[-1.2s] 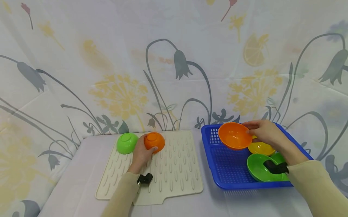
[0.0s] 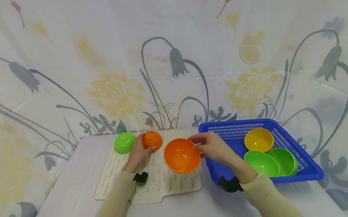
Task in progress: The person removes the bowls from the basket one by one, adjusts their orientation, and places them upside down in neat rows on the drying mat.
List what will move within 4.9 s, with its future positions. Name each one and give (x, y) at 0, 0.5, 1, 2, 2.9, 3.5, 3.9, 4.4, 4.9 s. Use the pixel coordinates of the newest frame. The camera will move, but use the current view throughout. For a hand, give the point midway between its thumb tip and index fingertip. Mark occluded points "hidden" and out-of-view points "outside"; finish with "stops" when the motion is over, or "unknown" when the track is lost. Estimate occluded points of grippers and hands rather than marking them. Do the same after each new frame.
orange plastic bowl: (182, 156) (173, 163) (171, 162) (172, 162) (170, 160) (172, 159) (173, 161) (172, 160) (169, 152)
left hand: (151, 140) (150, 140) (157, 150) (163, 159) (163, 159) (166, 159) (167, 159) (168, 159) (166, 152)
right hand: (192, 143) (184, 151) (183, 152) (185, 153) (183, 151) (181, 151) (181, 152) (180, 151) (179, 148)

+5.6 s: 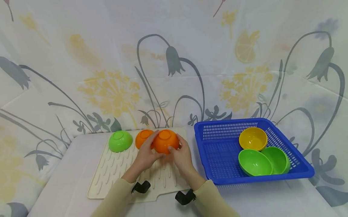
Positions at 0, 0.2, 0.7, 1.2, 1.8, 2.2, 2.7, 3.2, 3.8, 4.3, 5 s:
orange plastic bowl: (165, 142) (167, 140) (170, 136) stops
left hand: (164, 142) (166, 139) (170, 135) stops
right hand: (174, 140) (176, 139) (179, 135) (179, 136) (179, 136) (179, 137) (177, 137) (172, 132) (192, 117) (223, 110) (244, 146)

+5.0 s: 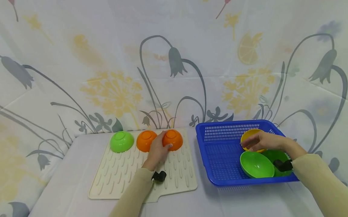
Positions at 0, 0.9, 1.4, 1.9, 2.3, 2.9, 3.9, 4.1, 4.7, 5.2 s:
green plastic bowl: (257, 165) (257, 164) (255, 161) (247, 154) (241, 148) (226, 143) (190, 154) (185, 157) (175, 159) (169, 159)
right hand: (246, 147) (251, 151) (255, 149) (251, 145) (246, 139) (233, 134) (202, 146) (197, 148) (188, 153) (184, 155)

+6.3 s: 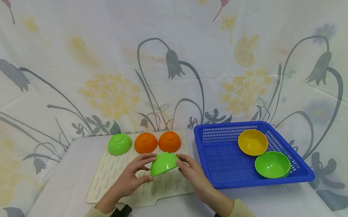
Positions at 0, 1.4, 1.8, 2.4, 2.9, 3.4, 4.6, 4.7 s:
green plastic bowl: (164, 164) (159, 173) (150, 168) (129, 170) (117, 168) stops
left hand: (157, 168) (155, 172) (149, 168) (129, 168) (117, 167) stops
right hand: (178, 157) (170, 163) (162, 164) (141, 165) (128, 168) (125, 173) (143, 166) (149, 165)

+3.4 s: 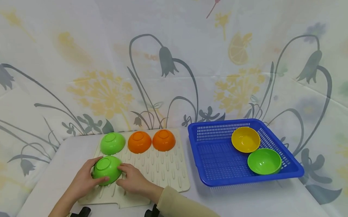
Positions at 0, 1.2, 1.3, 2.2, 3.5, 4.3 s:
yellow plastic bowl: (246, 140) (246, 140) (246, 140) (246, 140) (245, 140) (236, 133)
right hand: (119, 173) (137, 166) (143, 164) (244, 116) (254, 132) (245, 126)

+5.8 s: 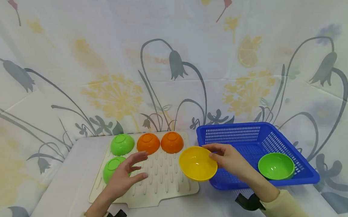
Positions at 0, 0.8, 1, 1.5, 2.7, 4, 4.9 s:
yellow plastic bowl: (198, 163) (175, 165) (173, 164) (171, 166) (170, 162) (171, 166) (161, 165)
left hand: (150, 162) (168, 164) (166, 162) (165, 163) (163, 163) (165, 165) (160, 167)
right hand: (207, 151) (187, 154) (185, 153) (185, 156) (183, 159) (181, 156) (174, 160)

